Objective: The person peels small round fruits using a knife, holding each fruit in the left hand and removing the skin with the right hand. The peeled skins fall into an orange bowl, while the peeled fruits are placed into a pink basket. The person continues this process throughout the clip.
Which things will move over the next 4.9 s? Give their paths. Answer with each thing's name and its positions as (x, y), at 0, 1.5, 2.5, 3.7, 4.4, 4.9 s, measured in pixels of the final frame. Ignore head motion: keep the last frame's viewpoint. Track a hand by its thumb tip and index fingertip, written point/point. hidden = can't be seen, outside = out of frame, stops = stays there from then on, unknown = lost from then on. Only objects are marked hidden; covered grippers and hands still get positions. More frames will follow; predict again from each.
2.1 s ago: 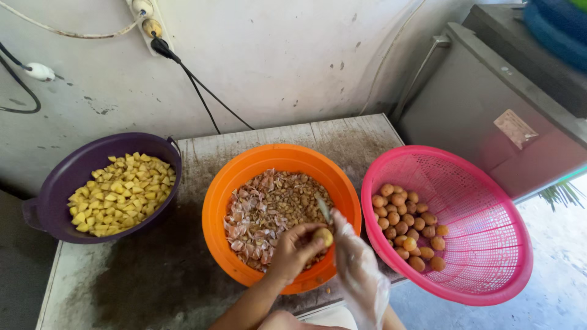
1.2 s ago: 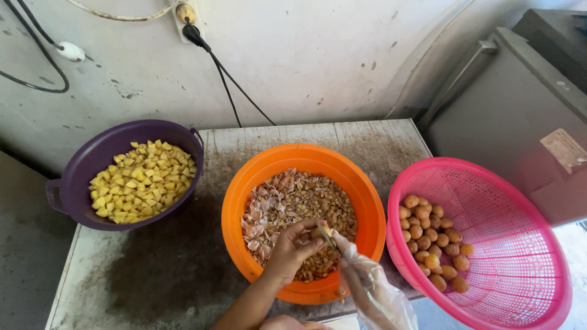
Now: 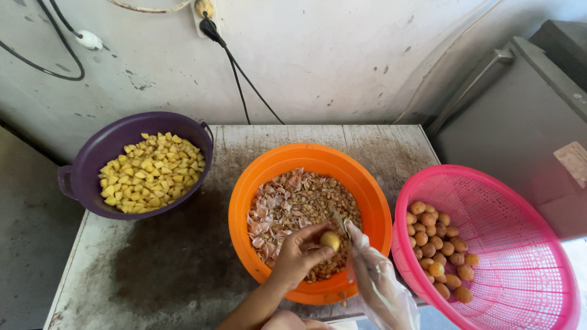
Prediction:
small paring knife: (340, 225) (332, 229) (325, 239) (330, 240) (332, 243) (344, 230)
right hand: (352, 260)/(348, 232) (346, 268)/(347, 246) (340, 270)/(338, 241) (345, 267)/(342, 241) (348, 275)/(350, 249) (353, 268)/(352, 242)

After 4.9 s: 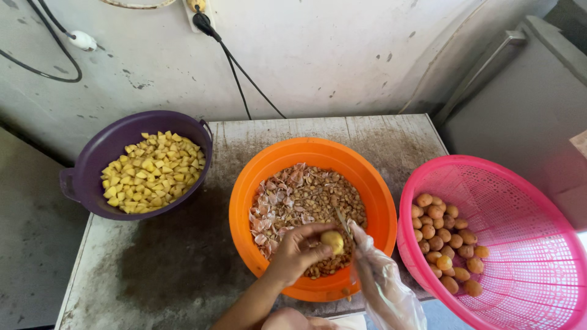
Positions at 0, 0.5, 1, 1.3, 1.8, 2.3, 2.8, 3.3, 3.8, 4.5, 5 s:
small round yellow potato: (332, 242) (326, 231) (334, 243) (326, 233) (322, 227) (332, 244) (323, 234) (333, 246) (322, 233) stops
small paring knife: (344, 225) (326, 240) (343, 218) (328, 235) (326, 235) (335, 222) (325, 238) (338, 224) (327, 236) stops
left hand: (330, 249)/(334, 230) (322, 241)/(324, 221) (334, 253)/(336, 236) (324, 242)/(326, 225) (314, 230)/(321, 217) (331, 251)/(334, 238) (320, 237)/(320, 231) (331, 251)/(333, 236) (322, 241)/(323, 225) stops
right hand: (354, 264)/(352, 236) (347, 271)/(342, 248) (361, 258)/(363, 233) (343, 273)/(339, 246) (344, 270)/(342, 240) (354, 257)/(349, 232) (345, 270)/(340, 244) (348, 257)/(344, 231) (341, 269)/(336, 237) (340, 268)/(337, 243) (347, 270)/(348, 245)

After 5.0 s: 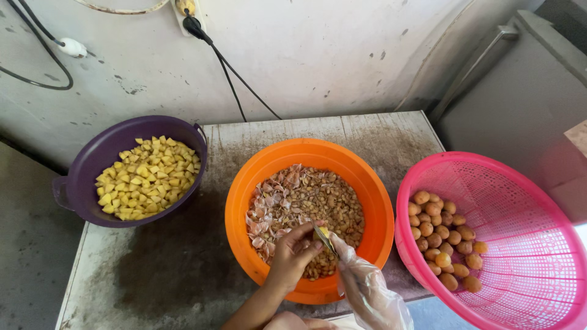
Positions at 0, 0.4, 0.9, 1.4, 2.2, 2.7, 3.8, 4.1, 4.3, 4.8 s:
small round yellow potato: (322, 234) (330, 246) (321, 235) (326, 241) (329, 241) (330, 240) (322, 231) (321, 230) (320, 233) (321, 235)
small paring knife: (326, 241) (335, 226) (322, 239) (334, 235) (333, 227) (334, 232) (338, 231) (322, 240) stops
left hand: (321, 245)/(321, 224) (328, 255)/(331, 235) (323, 249)/(320, 231) (328, 251)/(327, 229) (333, 252)/(332, 236) (333, 249)/(334, 233) (317, 235)/(319, 222) (315, 230)/(321, 223) (313, 231)/(319, 229) (314, 231)/(320, 237)
right hand: (347, 272)/(347, 247) (350, 261)/(349, 233) (343, 270)/(339, 245) (350, 270)/(351, 243) (345, 266)/(343, 238) (345, 265)/(342, 237) (354, 259)/(345, 234) (342, 270)/(337, 245) stops

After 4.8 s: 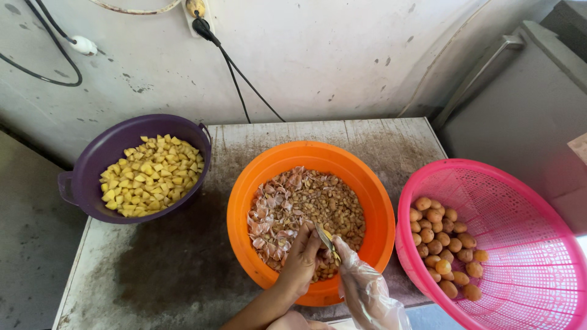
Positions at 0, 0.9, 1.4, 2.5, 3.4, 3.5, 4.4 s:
small round yellow potato: (324, 237) (324, 237) (337, 254) (334, 246) (325, 243) (326, 242) (328, 253)
small paring knife: (326, 240) (328, 243) (336, 236) (337, 224) (326, 234) (328, 230) (329, 229)
left hand: (317, 233)/(323, 239) (317, 233)/(321, 235) (333, 249)/(334, 254) (330, 242)/(338, 241) (318, 231)/(328, 216) (321, 233)/(332, 219) (315, 238)/(325, 242)
right hand: (341, 272)/(339, 247) (344, 273)/(339, 246) (350, 275)/(349, 248) (350, 255)/(344, 239) (342, 266)/(341, 242) (342, 259)/(342, 237) (358, 264)/(353, 242)

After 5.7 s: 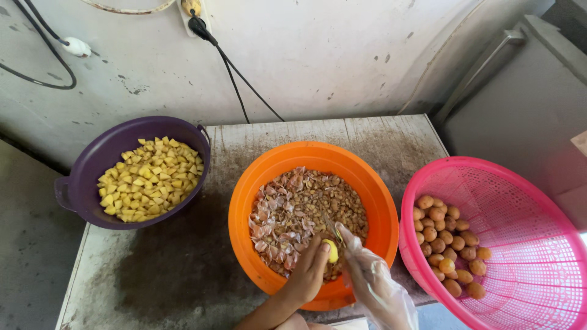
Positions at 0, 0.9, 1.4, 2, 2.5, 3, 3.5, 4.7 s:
small round yellow potato: (329, 250) (321, 246) (332, 257) (324, 244) (352, 252) (347, 245) (354, 252) (352, 249)
small paring knife: (334, 230) (331, 243) (355, 249) (387, 256) (380, 246) (357, 252) (358, 238) (363, 251)
left hand: (323, 245)/(332, 249) (314, 244)/(321, 239) (323, 251)/(328, 244) (335, 228)/(329, 213) (354, 263)/(351, 240) (351, 255)/(350, 235) (359, 261)/(357, 241) (353, 263)/(357, 237)
right hand: (347, 267)/(346, 243) (345, 276)/(344, 250) (385, 277)/(370, 254) (407, 294)/(403, 274) (390, 290)/(392, 261) (369, 288)/(373, 264) (371, 277)/(375, 253) (387, 287)/(379, 265)

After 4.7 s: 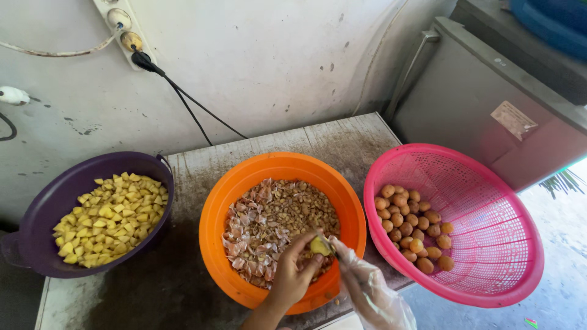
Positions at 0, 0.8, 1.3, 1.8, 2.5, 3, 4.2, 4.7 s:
small round yellow potato: (320, 246) (325, 255) (315, 249) (311, 242) (305, 237) (304, 226) (309, 234) (308, 238)
small paring knife: (327, 244) (324, 233) (317, 246) (317, 248) (322, 224) (306, 237) (314, 242) (310, 233)
left hand: (323, 259)/(323, 234) (328, 263)/(325, 247) (322, 258)/(317, 244) (313, 249)/(310, 234) (306, 242)/(304, 226) (302, 232)/(302, 216) (307, 241)/(306, 226) (309, 243)/(308, 232)
right hand: (355, 272)/(344, 254) (344, 269)/(345, 249) (340, 275)/(338, 258) (337, 281)/(331, 263) (338, 259)/(331, 234) (332, 270)/(330, 247) (332, 272)/(330, 246) (329, 261)/(325, 238)

